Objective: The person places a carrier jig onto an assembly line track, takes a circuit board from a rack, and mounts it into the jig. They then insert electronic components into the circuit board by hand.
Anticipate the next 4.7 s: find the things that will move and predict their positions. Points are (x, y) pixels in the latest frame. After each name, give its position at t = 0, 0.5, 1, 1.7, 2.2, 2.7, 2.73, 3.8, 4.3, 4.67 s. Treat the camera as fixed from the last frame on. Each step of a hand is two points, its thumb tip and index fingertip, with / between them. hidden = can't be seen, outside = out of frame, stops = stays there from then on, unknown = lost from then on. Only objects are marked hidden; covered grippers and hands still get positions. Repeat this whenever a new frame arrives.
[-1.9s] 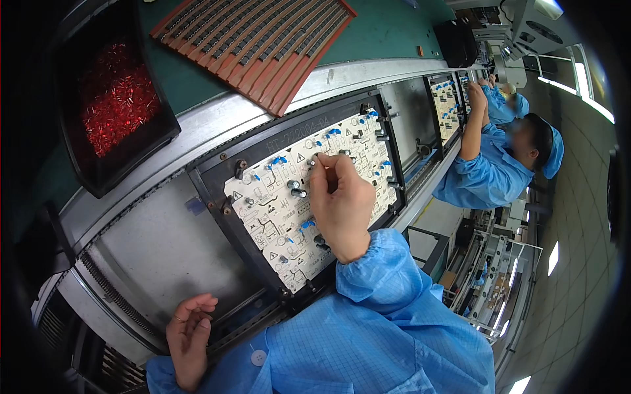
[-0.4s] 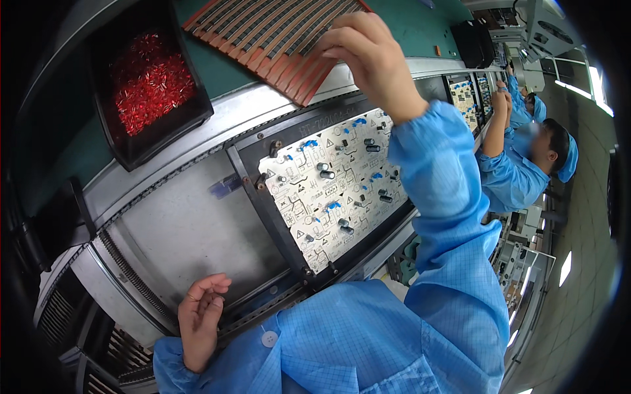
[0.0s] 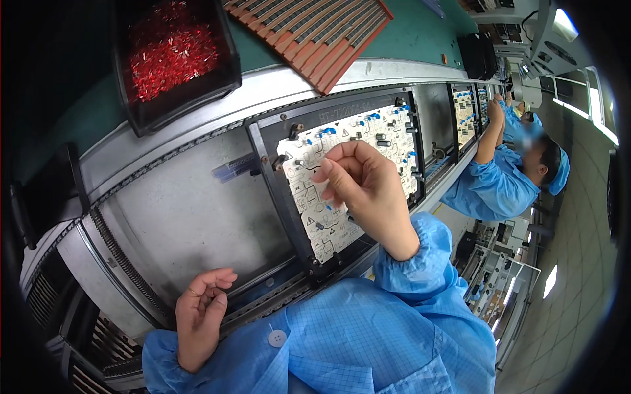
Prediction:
small black IC chip: (317, 173) (310, 152) (307, 153) (312, 153) (316, 152) (316, 153) stops
left hand: (224, 297)/(230, 273) (227, 303)/(233, 275) (228, 304)/(233, 277) (226, 302)/(231, 275) (225, 300)/(231, 275) (224, 298)/(228, 274) (225, 298)/(228, 273) (213, 295)/(219, 275) (208, 294)/(215, 272) unknown
right hand: (326, 164)/(326, 162) (319, 150)/(319, 155) (314, 151)/(319, 156) (314, 160)/(322, 158) (316, 157)/(324, 156) (315, 161)/(324, 162) (314, 161)/(323, 161) (338, 54)/(336, 48) (324, 49)/(323, 39) (352, 201)/(350, 197)

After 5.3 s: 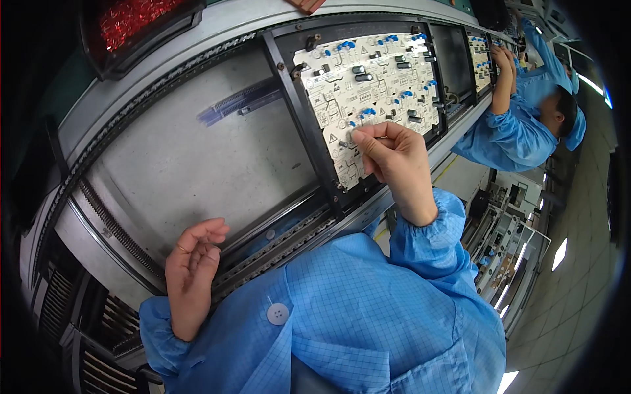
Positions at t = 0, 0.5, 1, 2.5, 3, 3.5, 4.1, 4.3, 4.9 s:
right hand: (354, 132)/(354, 136) (349, 140)/(352, 138) (352, 141)/(357, 139) (357, 136)/(360, 132) (355, 134)/(359, 133) (362, 141)/(361, 131) (434, 140)/(438, 125) (438, 139)/(439, 126) (446, 137)/(448, 127)

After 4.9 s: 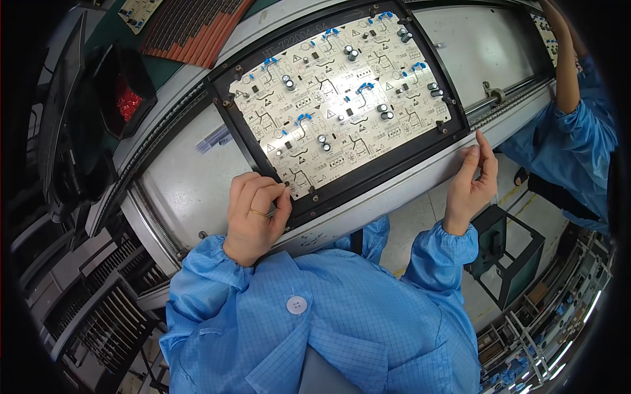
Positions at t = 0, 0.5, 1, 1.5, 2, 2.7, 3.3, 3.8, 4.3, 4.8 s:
left hand: (283, 191)/(282, 189) (275, 194)/(277, 188) (278, 193)/(286, 186) (281, 194)/(282, 188) (284, 193)/(285, 185) (278, 202)/(276, 190) (279, 207)/(278, 197) (279, 206)/(276, 194) (277, 212)/(280, 198) (282, 202)/(286, 194)
right hand: (474, 150)/(478, 134) (451, 174)/(457, 156) (323, 231)/(303, 195) (320, 228)/(301, 190) (481, 123)/(485, 108) (465, 106)/(459, 105) (465, 105)/(462, 108) (464, 108)/(461, 113) (471, 106)/(461, 111) (478, 165)/(479, 142)

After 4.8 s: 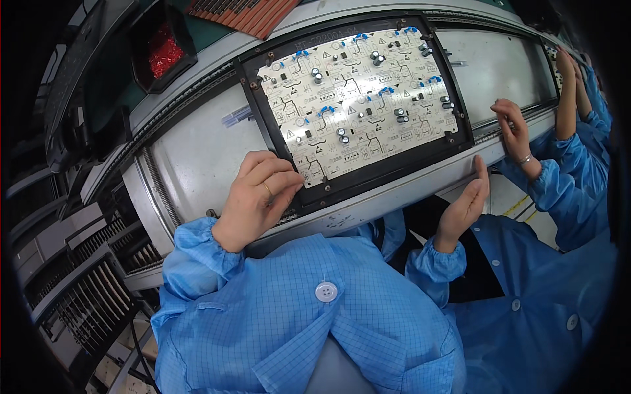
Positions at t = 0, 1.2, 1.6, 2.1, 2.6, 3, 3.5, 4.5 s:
left hand: (294, 188)/(300, 179) (298, 180)/(299, 174) (295, 181)/(298, 175) (293, 182)/(300, 176) (292, 182)/(299, 177) (239, 164)/(242, 154) (292, 162)/(300, 156) (274, 158)/(283, 157)
right hand: (479, 180)/(482, 160) (426, 187)/(419, 174) (430, 189)/(425, 175) (428, 190)/(422, 176) (426, 188)/(422, 176) (483, 206)/(483, 190) (485, 192)/(484, 177) (477, 98)/(463, 98)

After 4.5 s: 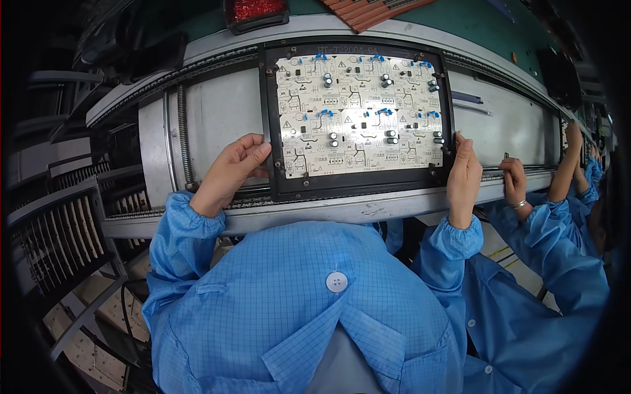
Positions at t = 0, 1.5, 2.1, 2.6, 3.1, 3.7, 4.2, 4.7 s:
left hand: (268, 143)/(276, 145) (232, 136)/(243, 133) (227, 138)/(238, 136) (277, 76)/(275, 67) outside/(308, 37) unknown
right hand: (468, 138)/(456, 137) (451, 108)/(456, 105) (436, 72)/(438, 70) (468, 91)/(461, 85) (459, 104)/(442, 100) (476, 61)/(459, 55) (443, 22)/(441, 15) outside

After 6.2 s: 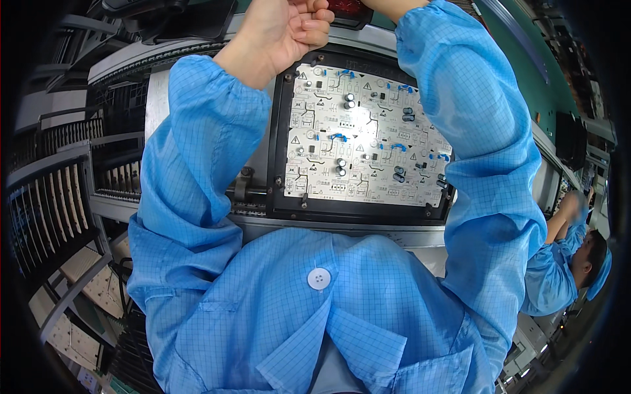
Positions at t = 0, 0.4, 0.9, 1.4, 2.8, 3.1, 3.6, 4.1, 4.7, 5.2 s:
handful of red LEDs: hidden hidden (308, 88) hidden hidden hidden hidden hidden (364, 194) (367, 196)
single red LED: hidden hidden hidden hidden (404, 185) (397, 188) (420, 138) (416, 141) (420, 147) hidden
left hand: outside/(315, 5) (321, 15)/(339, 12) (317, 54)/(336, 62) (348, 159)/(375, 163) (397, 189)/(400, 191) (398, 194)/(398, 195) (399, 196)/(403, 201) unknown
right hand: outside (348, 47)/(320, 24) (470, 96)/(463, 80) (477, 139)/(473, 128) (411, 182)/(402, 180) (405, 189)/(401, 187) (428, 138)/(429, 133) (424, 143)/(424, 138) (427, 150)/(425, 142) (392, 198)/(391, 190)

